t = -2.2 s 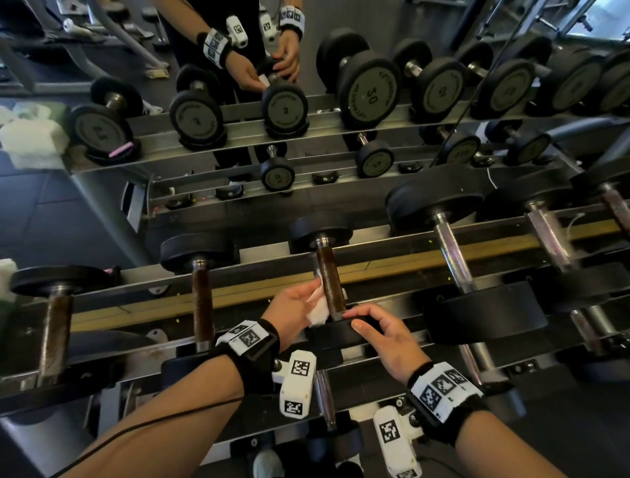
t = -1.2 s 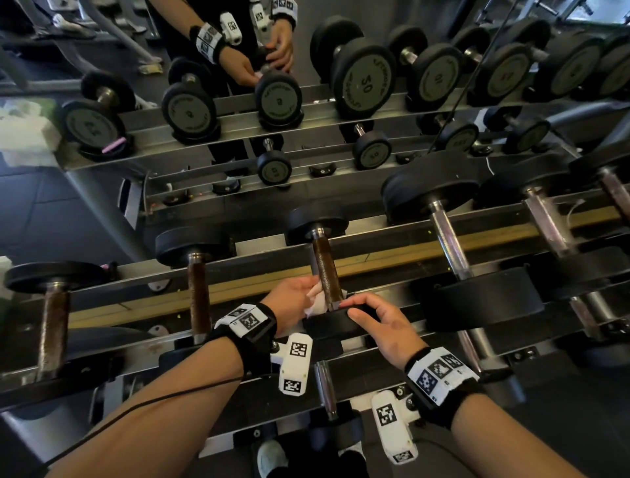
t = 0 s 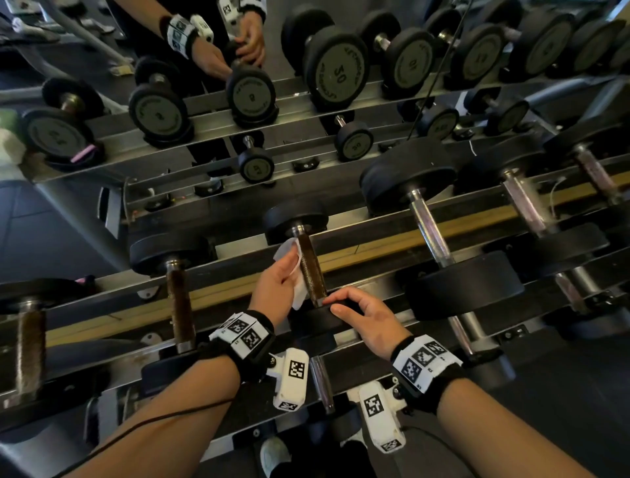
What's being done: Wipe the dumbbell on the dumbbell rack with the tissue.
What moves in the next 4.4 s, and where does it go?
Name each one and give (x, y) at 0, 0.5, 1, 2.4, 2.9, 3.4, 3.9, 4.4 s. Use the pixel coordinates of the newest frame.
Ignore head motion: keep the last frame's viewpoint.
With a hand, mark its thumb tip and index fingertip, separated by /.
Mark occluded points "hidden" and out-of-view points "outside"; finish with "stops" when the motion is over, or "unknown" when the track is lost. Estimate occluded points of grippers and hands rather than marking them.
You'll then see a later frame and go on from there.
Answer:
white tissue: (294, 270) (293, 254) (307, 282) (276, 423) (298, 394) (311, 380) (316, 375) (324, 384)
left hand: (298, 271)/(307, 244) (298, 261)/(308, 241) (300, 297)/(319, 275) (267, 428)/(269, 411) (291, 393)/(293, 380) (310, 374)/(318, 367) (316, 382)/(323, 368) (323, 398)/(331, 387)
right hand: (331, 308)/(324, 303) (331, 307)/(324, 301) (333, 307)/(325, 304) (359, 431)/(342, 406) (348, 428)/(339, 415) (348, 420)/(340, 410) stops

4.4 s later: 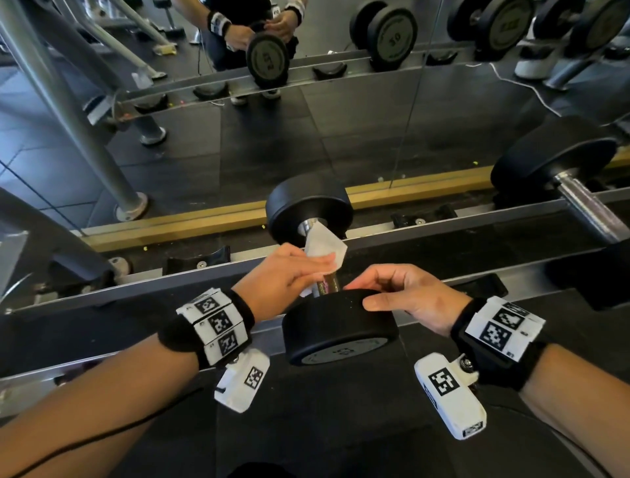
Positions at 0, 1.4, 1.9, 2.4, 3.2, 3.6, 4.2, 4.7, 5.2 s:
white tissue: (323, 250) (315, 258) (323, 253) (292, 265) (321, 265) (279, 289) (297, 282) (300, 278) (292, 257)
left hand: (318, 276)/(336, 258) (308, 279)/(327, 265) (312, 281)/(337, 267) (286, 239)/(309, 232) (304, 296)/(327, 269) (274, 265)/(287, 257) (288, 270)/(312, 257) (306, 268)/(325, 262) (295, 252)/(310, 235)

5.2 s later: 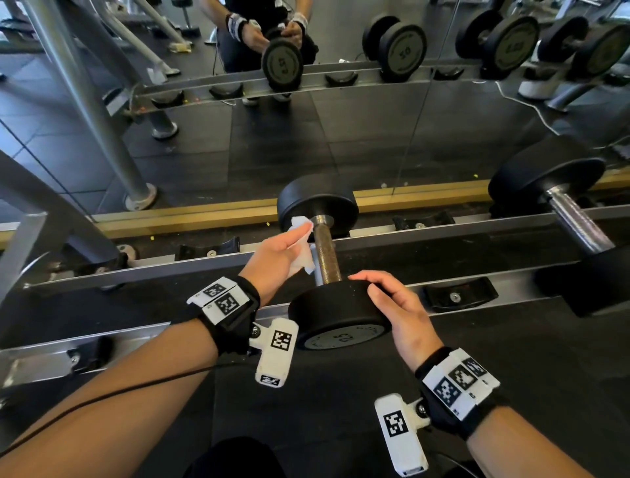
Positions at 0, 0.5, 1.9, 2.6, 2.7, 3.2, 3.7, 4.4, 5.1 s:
white tissue: (301, 248) (311, 273) (333, 249) (358, 254) (357, 258) (362, 258) (333, 257) (360, 266) (357, 256)
left hand: (304, 244)/(319, 229) (308, 266)/(334, 258) (309, 236)/(307, 200) (342, 295)/(343, 283) (338, 297)/(341, 282) (332, 296)/(338, 280) stops
right hand: (371, 290)/(355, 279) (368, 289)/(353, 280) (349, 241)/(360, 242) (359, 238)/(346, 229) (350, 242)/(335, 239) (364, 249)/(349, 248) (352, 277)/(339, 278) (367, 274)/(352, 276) (359, 247)/(349, 240)

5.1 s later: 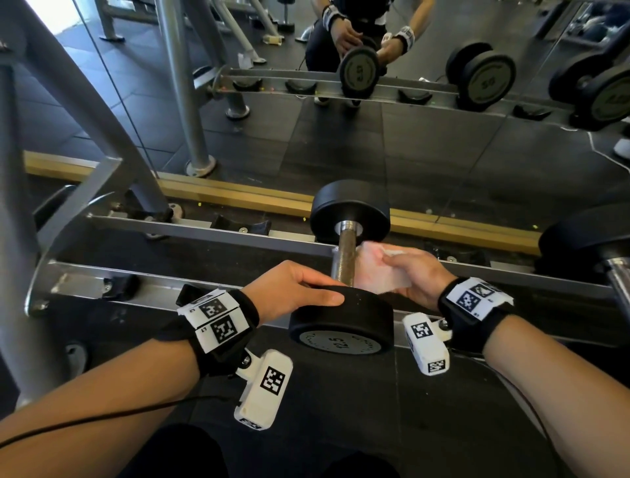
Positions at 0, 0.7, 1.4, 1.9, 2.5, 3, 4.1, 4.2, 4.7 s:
white tissue: (375, 269) (372, 258) (378, 248) (363, 273) (365, 262) (362, 281) hidden hidden hidden
right hand: (380, 261)/(372, 252) (376, 253)/(362, 243) (380, 239)/(365, 232) (363, 292)/(349, 290) (354, 259)/(350, 266) (369, 291)/(358, 295) unknown

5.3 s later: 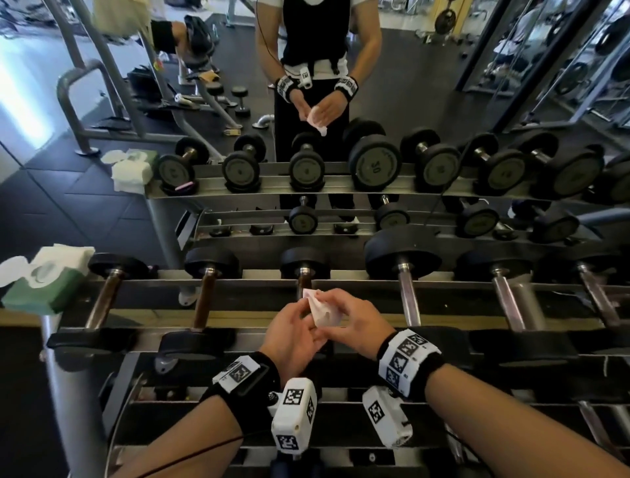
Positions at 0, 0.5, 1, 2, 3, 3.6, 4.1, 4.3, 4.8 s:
white tissue: (321, 309) (422, 276) (457, 283) (421, 267) (417, 300) (414, 295) (407, 278) (406, 282) (406, 284)
left hand: (309, 303)/(327, 300) (404, 284)/(427, 279) (436, 317)/(437, 298) (441, 339)/(432, 316) (431, 342)/(407, 318) (428, 342)/(405, 323) (430, 340)/(408, 324) stops
right hand: (315, 335)/(315, 298) (415, 291)/(409, 271) (456, 272)/(455, 273) (427, 261)/(409, 258) (435, 313)/(411, 320) (432, 313)/(405, 313) (422, 304)/(395, 301) (425, 307)/(394, 300) (417, 314)/(399, 310)

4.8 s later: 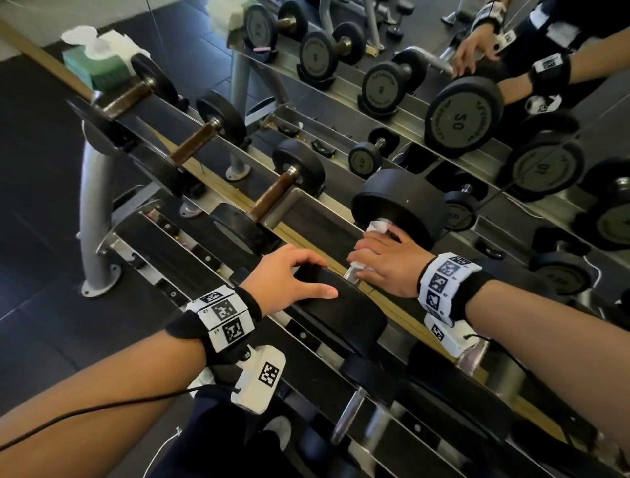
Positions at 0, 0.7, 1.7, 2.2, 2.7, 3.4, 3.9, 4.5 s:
white tissue: (372, 239) (372, 237) (374, 242) (364, 261) (372, 258) (398, 267) (387, 262) (378, 276)
right hand: (359, 273)/(348, 260) (363, 271)/(346, 263) (384, 280)/(353, 243) (365, 268)/(371, 245) (372, 256)/(379, 237) (394, 261)/(390, 254) (386, 254)/(388, 244) (380, 275)/(378, 262)

